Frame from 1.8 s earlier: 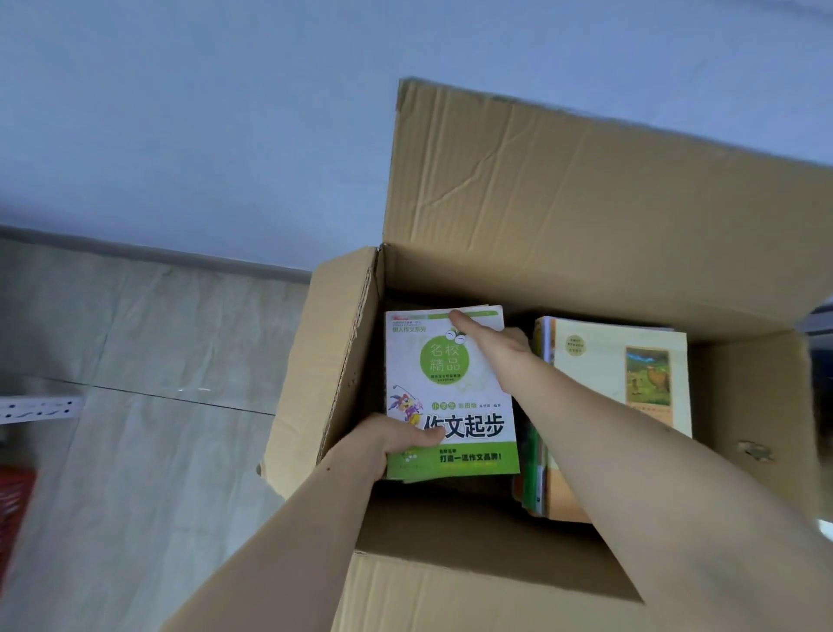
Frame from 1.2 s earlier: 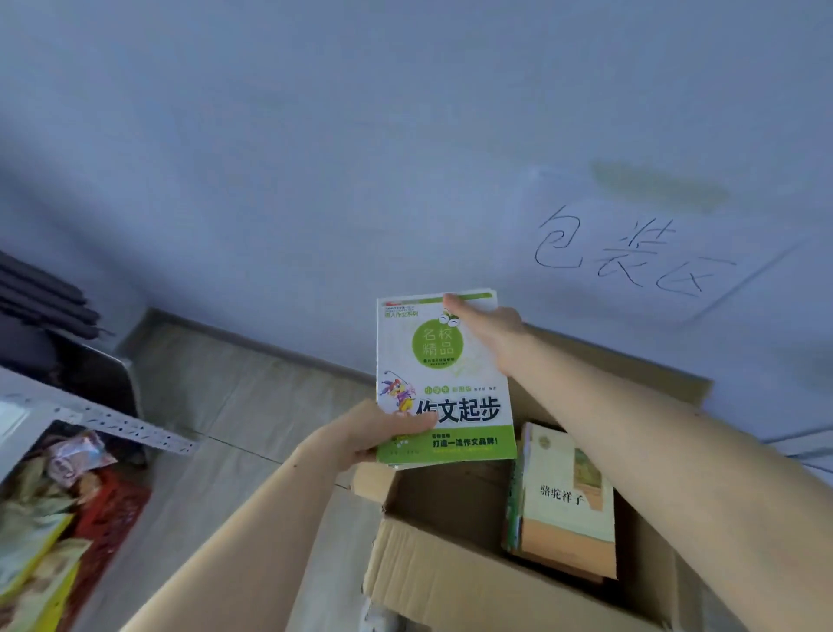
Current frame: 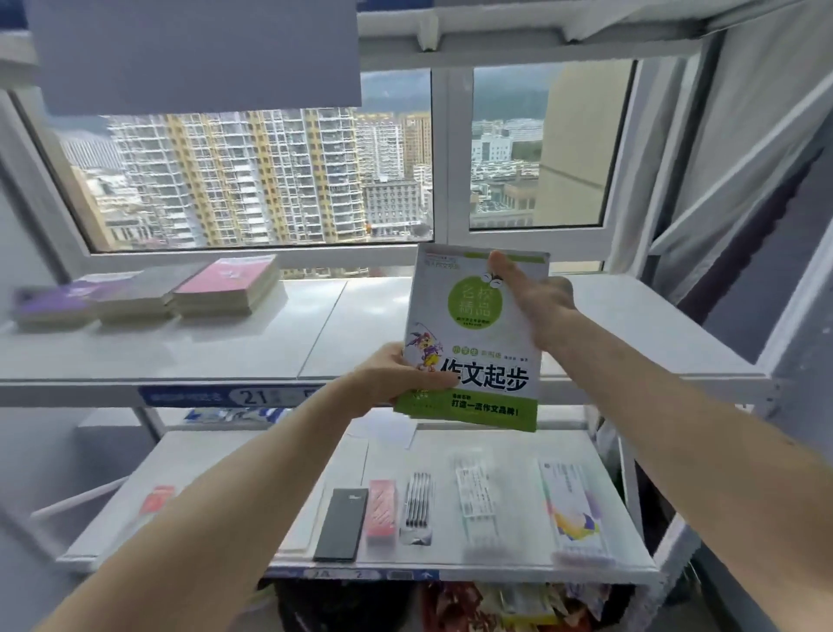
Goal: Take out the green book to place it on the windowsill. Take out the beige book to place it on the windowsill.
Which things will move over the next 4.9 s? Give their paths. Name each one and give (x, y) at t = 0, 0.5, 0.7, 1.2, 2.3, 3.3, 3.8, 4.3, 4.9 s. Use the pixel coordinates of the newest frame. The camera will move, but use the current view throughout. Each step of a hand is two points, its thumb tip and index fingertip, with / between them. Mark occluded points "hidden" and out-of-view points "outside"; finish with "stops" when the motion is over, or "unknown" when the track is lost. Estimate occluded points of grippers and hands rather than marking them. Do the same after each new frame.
green and white book stack: (472, 339) (340, 286) (325, 279) (331, 289) (342, 301) (337, 297) (328, 293) stops
left hand: (452, 383)/(448, 371) (306, 313)/(303, 305) (287, 307)/(283, 297) (280, 313)/(275, 295) (295, 288)/(278, 284) (296, 286)/(289, 282) (409, 308)/(409, 299) (656, 597)/(666, 567) unknown
right hand: (487, 249)/(519, 285) (308, 204)/(358, 229) (286, 205)/(322, 233) (277, 226)/(292, 233) (311, 262)/(325, 278) (353, 267)/(367, 266) (474, 334)/(487, 328) outside unknown

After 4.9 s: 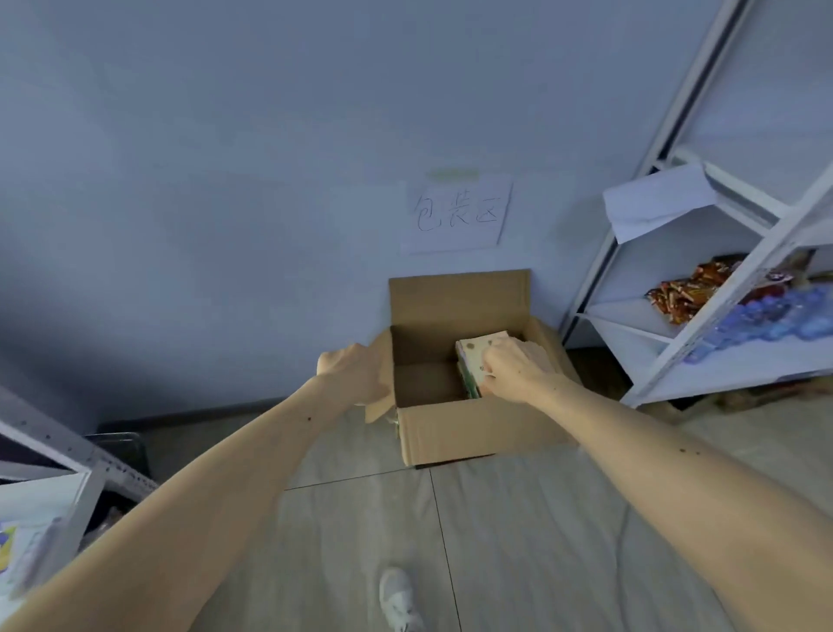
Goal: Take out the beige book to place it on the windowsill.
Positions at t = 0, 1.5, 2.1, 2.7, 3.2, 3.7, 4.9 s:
beige and orange book stack: (480, 361) (494, 371) (496, 363) (457, 296) (313, 276) outside hidden
left hand: (389, 377)/(377, 366) (491, 384)/(471, 389) (493, 371)/(478, 366) (457, 316)/(436, 308) (319, 311)/(296, 309) outside unknown
right hand: (496, 368)/(505, 372) (500, 346)/(511, 353) (498, 338)/(507, 357) (451, 254)/(460, 278) (272, 209)/(293, 243) outside unknown

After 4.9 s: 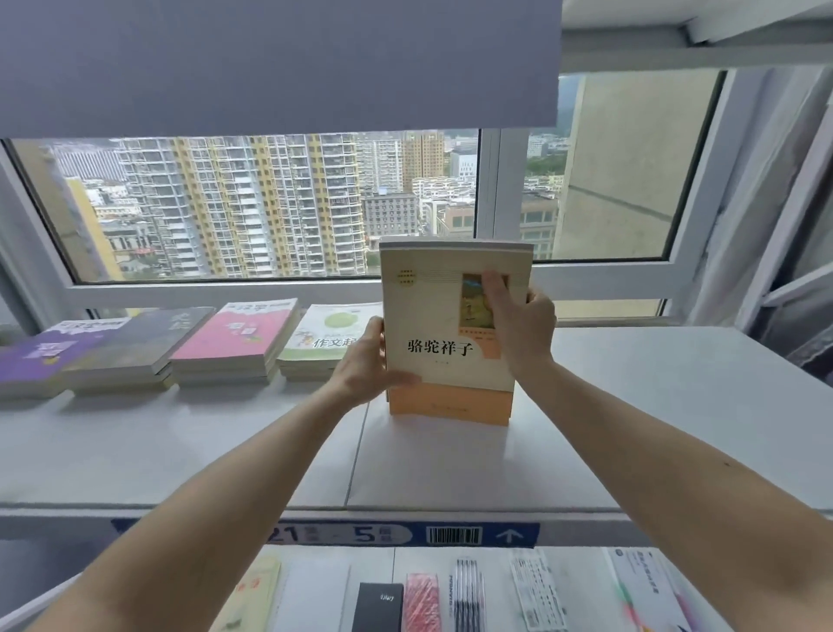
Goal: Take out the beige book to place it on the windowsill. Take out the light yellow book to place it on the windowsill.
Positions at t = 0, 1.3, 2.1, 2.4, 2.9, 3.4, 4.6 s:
beige and orange book stack: (454, 334) (446, 337) (448, 335) (474, 354) stops
left hand: (416, 381)/(395, 334) (430, 352)/(406, 354) (441, 341)/(424, 330) (518, 330)/(493, 316) outside unknown
right hand: (485, 270)/(486, 294) (442, 309)/(472, 326) (480, 299)/(505, 310) (589, 338)/(599, 336) outside unknown

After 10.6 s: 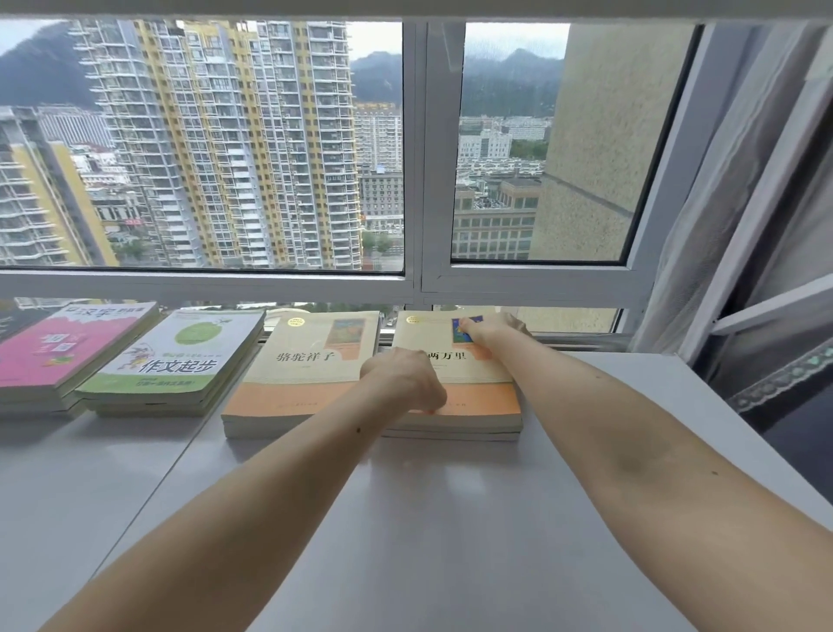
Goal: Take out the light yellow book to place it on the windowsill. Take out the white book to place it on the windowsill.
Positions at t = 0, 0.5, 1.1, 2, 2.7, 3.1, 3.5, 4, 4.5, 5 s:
left hand: (424, 394)/(416, 376) (468, 374)/(468, 364) outside unknown
right hand: (463, 320)/(491, 330) (597, 374)/(600, 374) outside unknown

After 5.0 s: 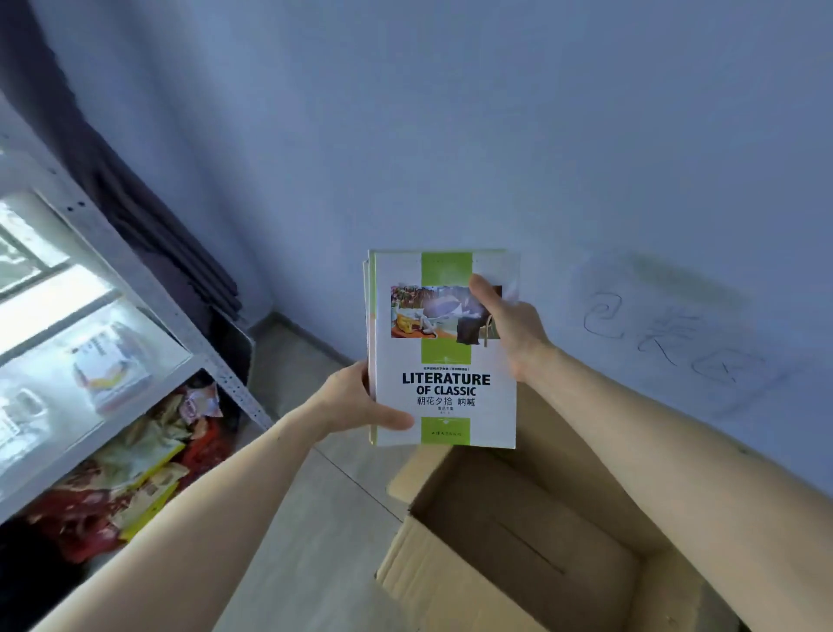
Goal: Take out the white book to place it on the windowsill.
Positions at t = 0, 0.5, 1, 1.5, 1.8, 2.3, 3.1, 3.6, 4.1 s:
white Literature of Classic book stack: (442, 349) (41, 236) outside outside outside outside outside outside outside
left hand: (411, 422)/(397, 383) (15, 340)/(16, 289) outside outside outside outside outside outside outside
right hand: (468, 278)/(470, 307) (7, 127)/(53, 161) outside outside outside outside outside outside outside

